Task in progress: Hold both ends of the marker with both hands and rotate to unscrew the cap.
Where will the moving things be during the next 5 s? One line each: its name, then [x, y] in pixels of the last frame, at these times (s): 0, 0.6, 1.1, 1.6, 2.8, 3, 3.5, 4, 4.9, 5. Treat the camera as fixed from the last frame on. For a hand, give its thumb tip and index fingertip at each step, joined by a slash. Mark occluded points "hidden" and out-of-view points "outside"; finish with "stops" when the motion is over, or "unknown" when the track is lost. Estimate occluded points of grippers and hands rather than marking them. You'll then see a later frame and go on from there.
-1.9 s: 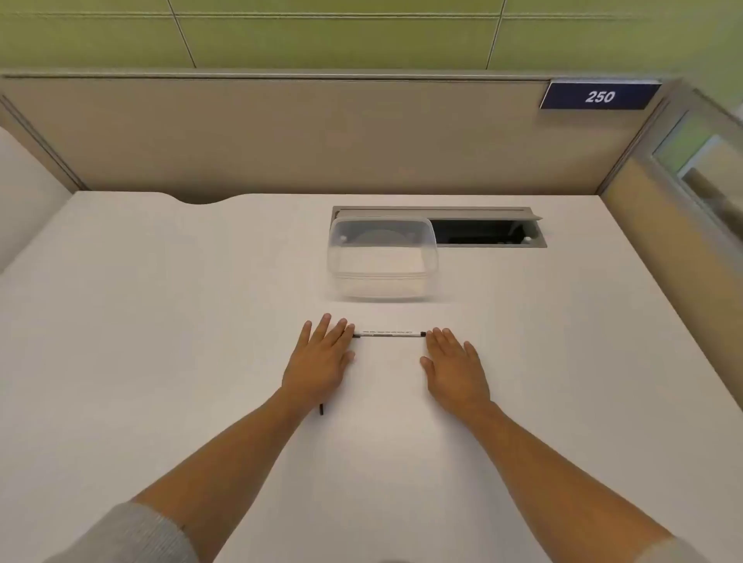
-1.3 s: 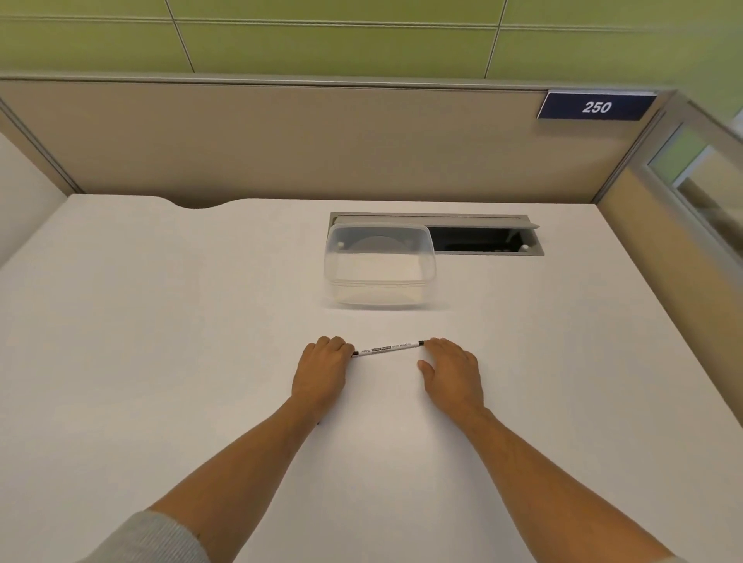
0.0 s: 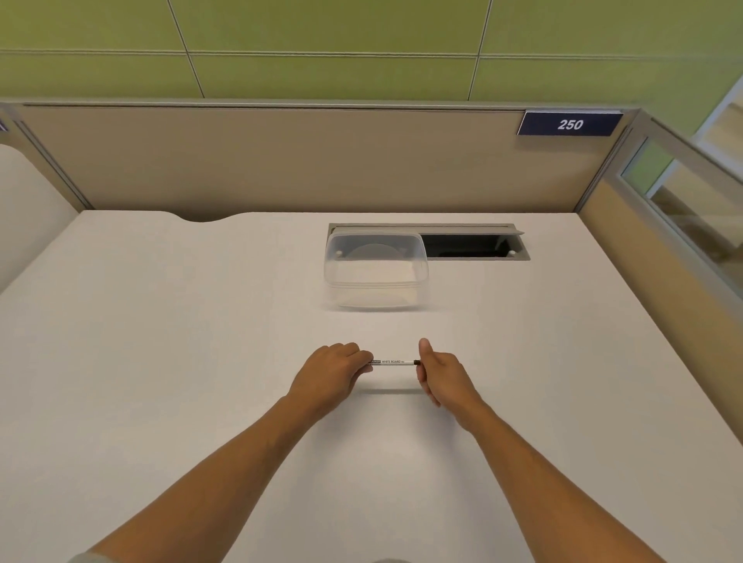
left hand: [369, 361]/[364, 362] [368, 359]/[367, 358] [366, 359]/[362, 365] [363, 361]/[358, 371] [362, 358]/[353, 368] [361, 360]/[353, 368] [359, 361]/[352, 371] stops
right hand: [421, 339]/[422, 380] [416, 344]/[428, 373] [416, 352]/[412, 371] [411, 358]/[406, 365] [412, 343]/[407, 362] [408, 351]/[406, 370] [407, 351]/[406, 361] [409, 359]/[407, 372] [409, 351]/[408, 378] [407, 356]/[407, 378]

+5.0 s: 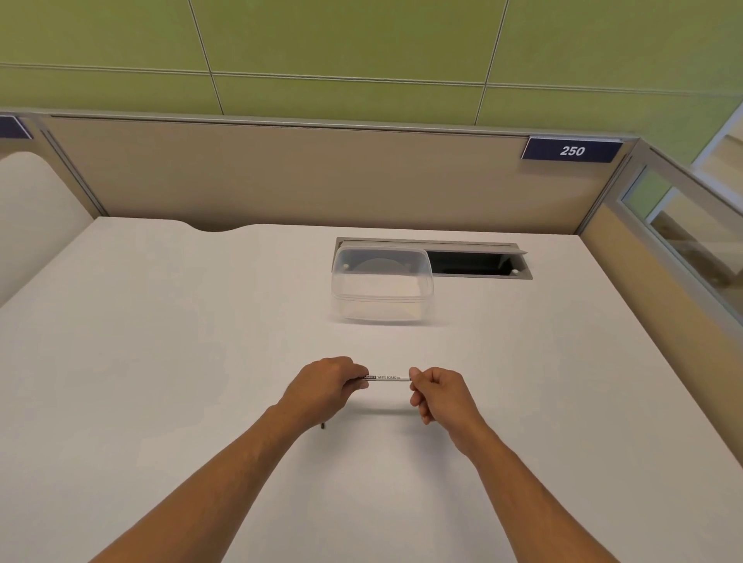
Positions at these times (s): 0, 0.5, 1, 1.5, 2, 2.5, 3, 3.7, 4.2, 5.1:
left hand: [364, 376]/[355, 385] [367, 377]/[358, 386] [368, 382]/[359, 393] [369, 375]/[361, 385] [372, 375]/[362, 386] stops
right hand: [412, 369]/[411, 391] [413, 369]/[410, 383] [417, 388]/[413, 384] [420, 365]/[415, 388] [416, 369]/[415, 377] [419, 379]/[417, 370] [423, 379]/[419, 377] [424, 379]/[420, 384] [423, 366]/[420, 383] [425, 383]/[419, 383]

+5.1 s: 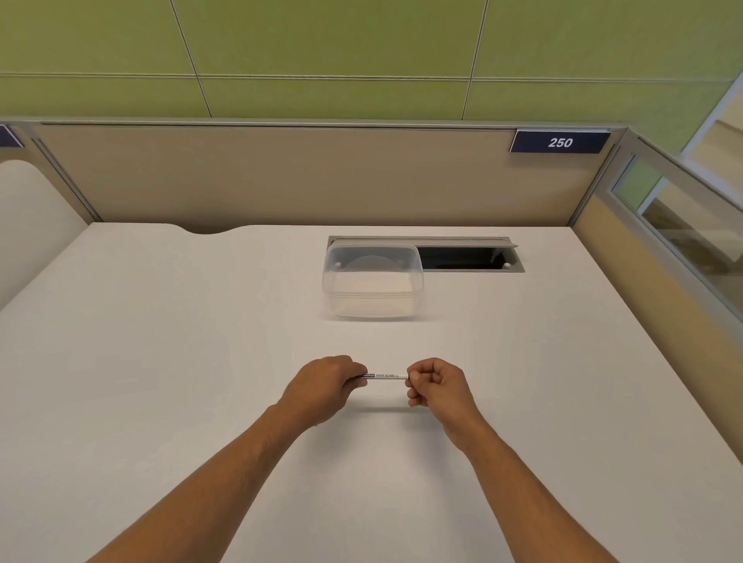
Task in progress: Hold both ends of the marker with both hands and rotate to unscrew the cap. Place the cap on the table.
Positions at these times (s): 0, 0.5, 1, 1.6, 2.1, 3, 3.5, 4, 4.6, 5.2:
right hand: [414, 377]/[408, 377] [408, 366]/[406, 380] [409, 385]/[405, 377] [410, 381]/[404, 378] [409, 364]/[407, 384] [415, 373]/[404, 371] [404, 373]/[401, 364] [411, 380]/[404, 376] [426, 374]/[425, 371] [419, 392]/[427, 393]

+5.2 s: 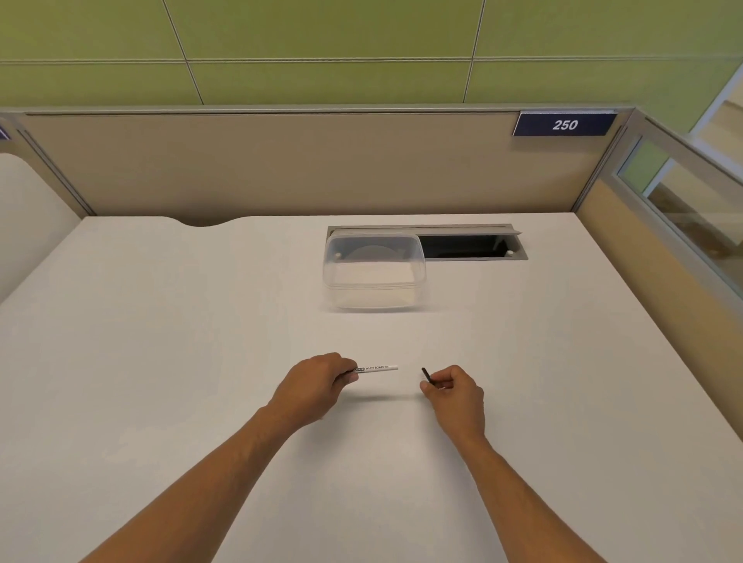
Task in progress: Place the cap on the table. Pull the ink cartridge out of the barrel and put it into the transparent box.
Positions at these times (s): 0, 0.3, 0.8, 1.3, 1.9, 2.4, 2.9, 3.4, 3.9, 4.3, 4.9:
white marker barrel with black end: [361, 369] [361, 370] [359, 371] [362, 372] [364, 382] [363, 377] [385, 364] [405, 364] [397, 365] [398, 368] [409, 362]
left hand: [353, 370]/[348, 381] [352, 369]/[349, 380] [352, 370]/[349, 379] [354, 371]/[350, 380] [360, 379]/[357, 383] [366, 380]/[370, 356] [344, 368]/[338, 336] [300, 387]/[298, 365] [302, 391]/[297, 367] [302, 391]/[297, 367] [335, 388]/[335, 372]
right hand: [424, 384]/[431, 384] [422, 385]/[427, 385] [426, 383]/[434, 390] [427, 380]/[435, 390] [387, 381]/[385, 385] [380, 397]/[383, 402] [378, 399]/[382, 396] [386, 389]/[388, 383] stops

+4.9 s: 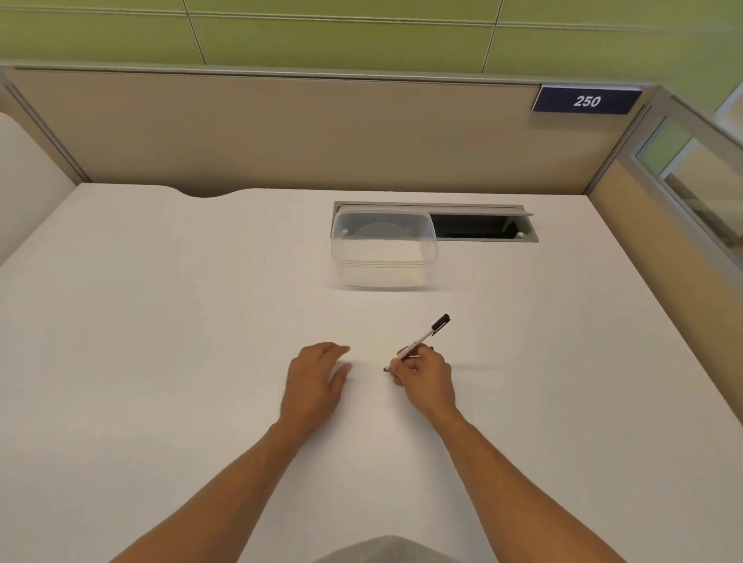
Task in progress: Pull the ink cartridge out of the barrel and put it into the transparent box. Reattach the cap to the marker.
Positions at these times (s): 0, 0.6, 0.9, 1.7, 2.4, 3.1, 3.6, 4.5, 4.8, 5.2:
white marker barrel with black end: [419, 341] [428, 342] [442, 328] [432, 326] [428, 315] [422, 317] [427, 336] [426, 348] [426, 345] [426, 338]
thin dark ink cartridge: [387, 369] [382, 370] [377, 357] [356, 266] [368, 233] [358, 248] [358, 258] stops
thin dark ink cartridge: [332, 371] [332, 371] [332, 371] [332, 371] [332, 371] [332, 371] [332, 371] [333, 360] [346, 348] [358, 334]
left hand: [344, 365]/[344, 349] [379, 369]/[383, 366] [356, 365]/[365, 360] [347, 283]/[348, 276] [359, 243]/[358, 237] [352, 235]/[351, 239] [325, 335]/[312, 341] [323, 350]/[325, 362] [335, 336]/[332, 333] [340, 324]/[336, 325]
right hand: [395, 363]/[399, 360] [398, 361]/[404, 355] [411, 341]/[417, 339] [403, 340]/[408, 336] [400, 329]/[405, 326] [395, 332]/[399, 329] [397, 351]/[402, 349] [394, 363]/[401, 361] [394, 358]/[400, 356] [392, 342]/[395, 343]

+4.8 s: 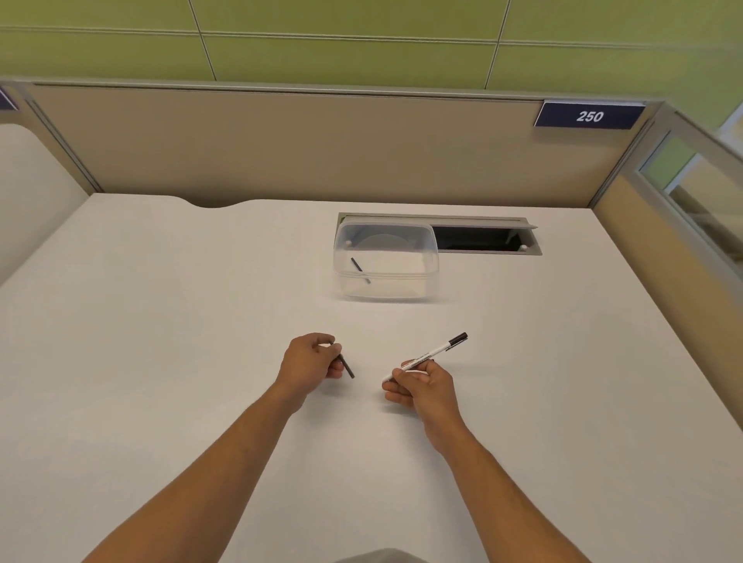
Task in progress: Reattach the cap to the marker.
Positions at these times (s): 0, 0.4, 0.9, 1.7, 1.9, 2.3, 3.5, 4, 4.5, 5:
white marker barrel with black end: [426, 358] [426, 351] [428, 352] [419, 350] [417, 353] [404, 345] [334, 356] [328, 360] [337, 367] [337, 368]
short black marker cap: [433, 364] [433, 364] [433, 364] [433, 364] [433, 364] [433, 364] [417, 364] [412, 370] [402, 354] [394, 350]
thin dark ink cartridge: [342, 361] [353, 348] [361, 350] hidden hidden hidden hidden hidden hidden hidden
left hand: [336, 347]/[333, 344] [340, 335]/[337, 336] [347, 336]/[343, 336] [370, 340]/[373, 332] [374, 348]/[381, 333] [375, 343]/[379, 336] [369, 336]/[370, 328] [363, 344]/[367, 332] [378, 355]/[381, 347] [380, 357]/[382, 348]
right hand: [394, 371]/[400, 369] [391, 354]/[395, 355] [392, 355]/[395, 355] [385, 346]/[379, 342] [383, 345]/[376, 342] [386, 342]/[369, 351] [424, 371]/[434, 356] [415, 369]/[411, 372] [413, 347]/[410, 342] [408, 346]/[408, 343]

